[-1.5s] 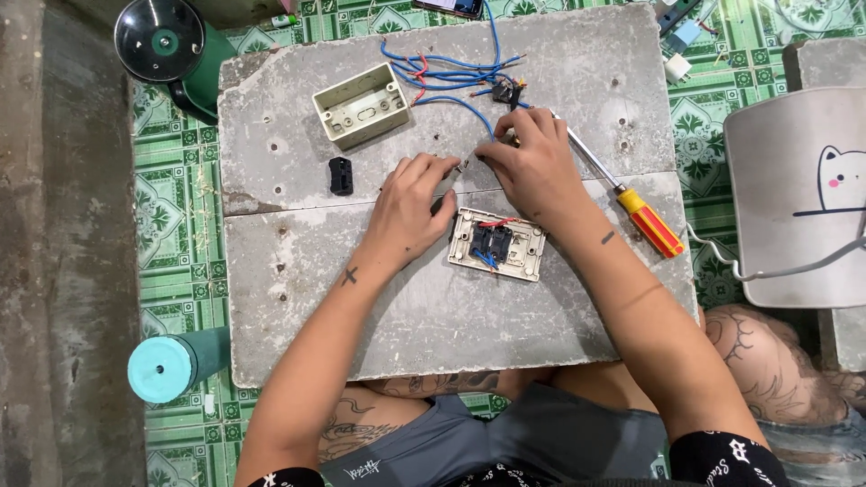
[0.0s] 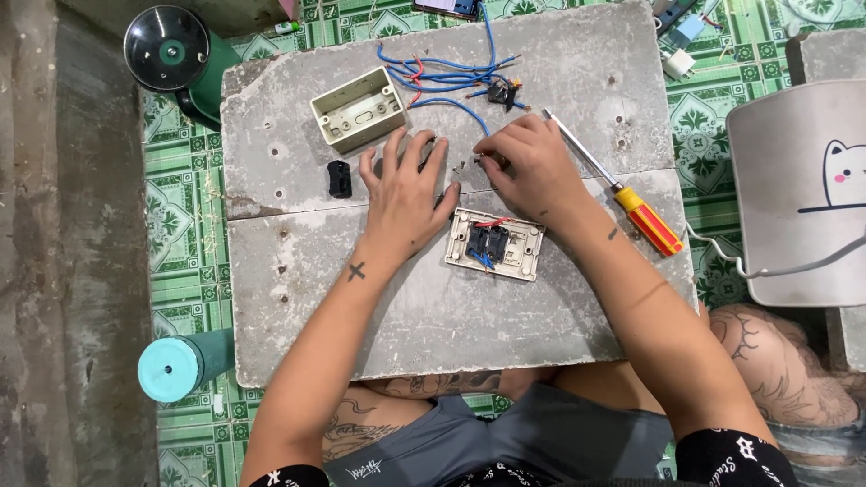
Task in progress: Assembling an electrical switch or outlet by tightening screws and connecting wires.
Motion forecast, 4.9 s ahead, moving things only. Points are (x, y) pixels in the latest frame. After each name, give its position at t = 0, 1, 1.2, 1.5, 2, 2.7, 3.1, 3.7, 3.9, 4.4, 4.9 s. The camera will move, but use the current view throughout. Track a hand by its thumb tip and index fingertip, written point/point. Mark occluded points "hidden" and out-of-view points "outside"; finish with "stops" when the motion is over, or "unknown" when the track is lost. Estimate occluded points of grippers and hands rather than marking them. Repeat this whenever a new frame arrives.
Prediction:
small metal screw: (478, 160) (457, 176) (459, 176) (460, 175) (457, 177) hidden hidden hidden hidden hidden hidden
left hand: (453, 184)/(444, 144) (458, 181)/(454, 173) (455, 182)/(447, 170) stops
right hand: (484, 160)/(478, 151) (460, 177)/(456, 172) (462, 178)/(456, 174) (464, 174)/(462, 178) (464, 179)/(462, 184) (511, 181)/(504, 190) (528, 263)/(526, 266) (517, 265)/(515, 265) (508, 262)/(509, 262) (505, 253)/(505, 256) (505, 259)/(501, 257)

